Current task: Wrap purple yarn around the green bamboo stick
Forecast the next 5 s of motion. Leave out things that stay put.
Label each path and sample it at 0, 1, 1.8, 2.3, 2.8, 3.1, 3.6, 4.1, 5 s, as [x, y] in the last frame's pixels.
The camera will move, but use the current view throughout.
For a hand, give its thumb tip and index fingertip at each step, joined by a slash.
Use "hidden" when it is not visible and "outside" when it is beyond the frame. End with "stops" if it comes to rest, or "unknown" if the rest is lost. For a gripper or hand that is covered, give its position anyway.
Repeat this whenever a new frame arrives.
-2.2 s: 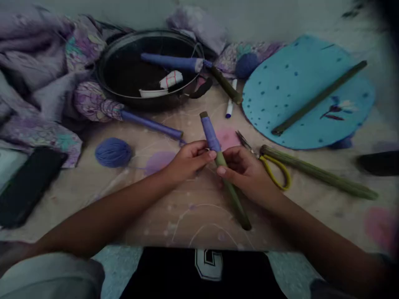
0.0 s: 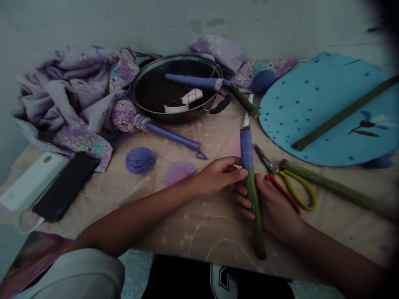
green bamboo stick partly wrapped in purple yarn: [252, 189] [254, 197] [255, 199] [253, 197] [251, 195] [254, 197] [260, 202] stops
left hand: [253, 173]/[250, 173] [252, 174]/[247, 174] [252, 180]/[248, 178] [252, 177]/[249, 176] [251, 176]/[248, 177] [249, 177]/[244, 180] [252, 183]/[247, 184] [251, 179]/[253, 179] [252, 177]/[248, 184]
right hand: [254, 174]/[243, 182] [256, 172]/[245, 187] [253, 175]/[248, 189] [251, 176]/[245, 189] [248, 175]/[242, 182] [251, 179]/[246, 186] [253, 174]/[247, 193] [256, 178]/[248, 190] [250, 182]/[246, 193]

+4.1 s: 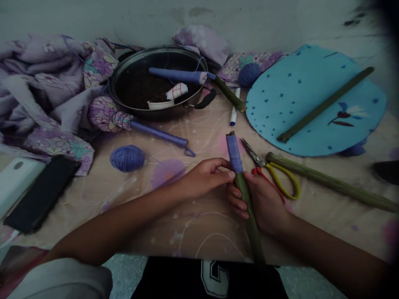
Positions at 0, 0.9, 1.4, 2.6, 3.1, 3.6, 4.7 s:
green bamboo stick partly wrapped in purple yarn: [245, 196] [242, 196] [241, 195] [232, 182] [233, 191] [229, 192] [230, 191]
left hand: [237, 174]/[239, 174] [237, 172]/[235, 179] [241, 176]/[235, 175] [229, 169]/[227, 170] [229, 167]/[226, 169] [227, 173]/[221, 171] [227, 164]/[223, 166]
right hand: [242, 173]/[235, 185] [235, 177]/[232, 188] [239, 173]/[234, 193] [232, 168]/[226, 175] [229, 169]/[224, 174] [227, 179]/[223, 179] [230, 183]/[223, 180]

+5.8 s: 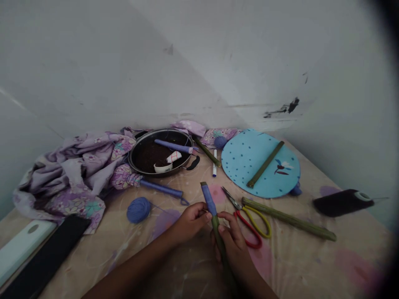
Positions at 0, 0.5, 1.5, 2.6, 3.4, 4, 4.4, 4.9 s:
green bamboo stick partly wrapped in purple yarn: [218, 236] [215, 232] [215, 229] [215, 232] [219, 230] [211, 223] [208, 214] [212, 216]
left hand: [214, 215]/[213, 216] [211, 212]/[210, 211] [210, 212]/[210, 215] [211, 212]/[211, 217] [209, 207]/[208, 211] [203, 200]/[202, 203] [197, 194]/[197, 197] [198, 196]/[200, 196]

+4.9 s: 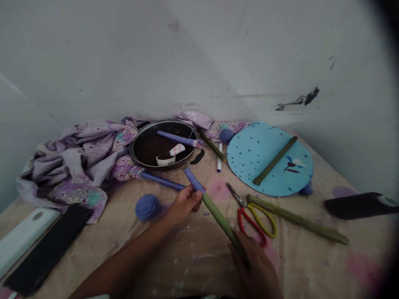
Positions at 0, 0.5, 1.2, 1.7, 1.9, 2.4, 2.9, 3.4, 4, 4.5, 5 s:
green bamboo stick partly wrapped in purple yarn: [216, 213] [215, 214] [216, 212] [215, 212] [209, 207] [212, 209] [215, 213] [213, 213] [214, 214] [215, 210] [213, 209]
right hand: [231, 252]/[232, 235] [232, 242]/[226, 229] [232, 244]/[229, 235] [232, 241]/[228, 234] [232, 230]/[227, 254] [231, 229]/[219, 237] [232, 234]/[229, 256] [229, 233]/[229, 257] [229, 234]/[221, 229] [229, 238]/[229, 225] [233, 237]/[230, 230]

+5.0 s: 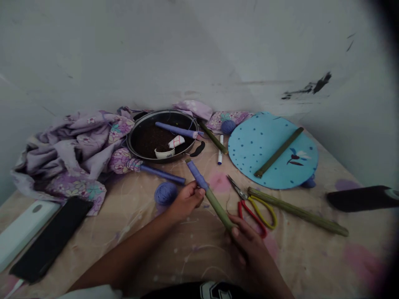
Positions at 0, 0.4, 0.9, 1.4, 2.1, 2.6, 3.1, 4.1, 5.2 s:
right hand: [234, 229]/[230, 222] [237, 226]/[230, 233] [239, 229]/[234, 244] [236, 228]/[228, 240] [232, 226]/[220, 227] [232, 221]/[224, 230] [235, 221]/[225, 228] [230, 229]/[230, 216] [234, 226]/[223, 238]

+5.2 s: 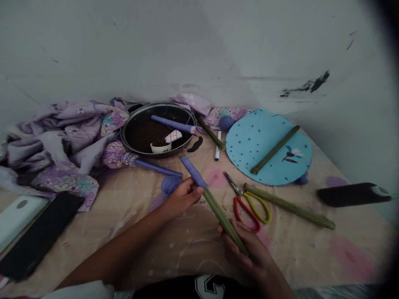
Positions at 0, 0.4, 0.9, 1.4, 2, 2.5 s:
green bamboo stick partly wrapped in purple yarn: [213, 203] [211, 202] [213, 211] [215, 215] [230, 217] [248, 218]
ball of purple yarn: [171, 185] [171, 185] [171, 185] [171, 185] [171, 185] [170, 202]
left hand: [204, 188]/[202, 189] [206, 190]/[205, 192] [211, 199]/[212, 202] [213, 201]/[213, 204] [200, 188]/[202, 180] [179, 197]/[179, 192]
right hand: [229, 220]/[218, 232] [226, 221]/[217, 218] [211, 201]/[211, 203] [212, 198]/[211, 205] [228, 199]/[225, 213] [247, 199]/[241, 209]

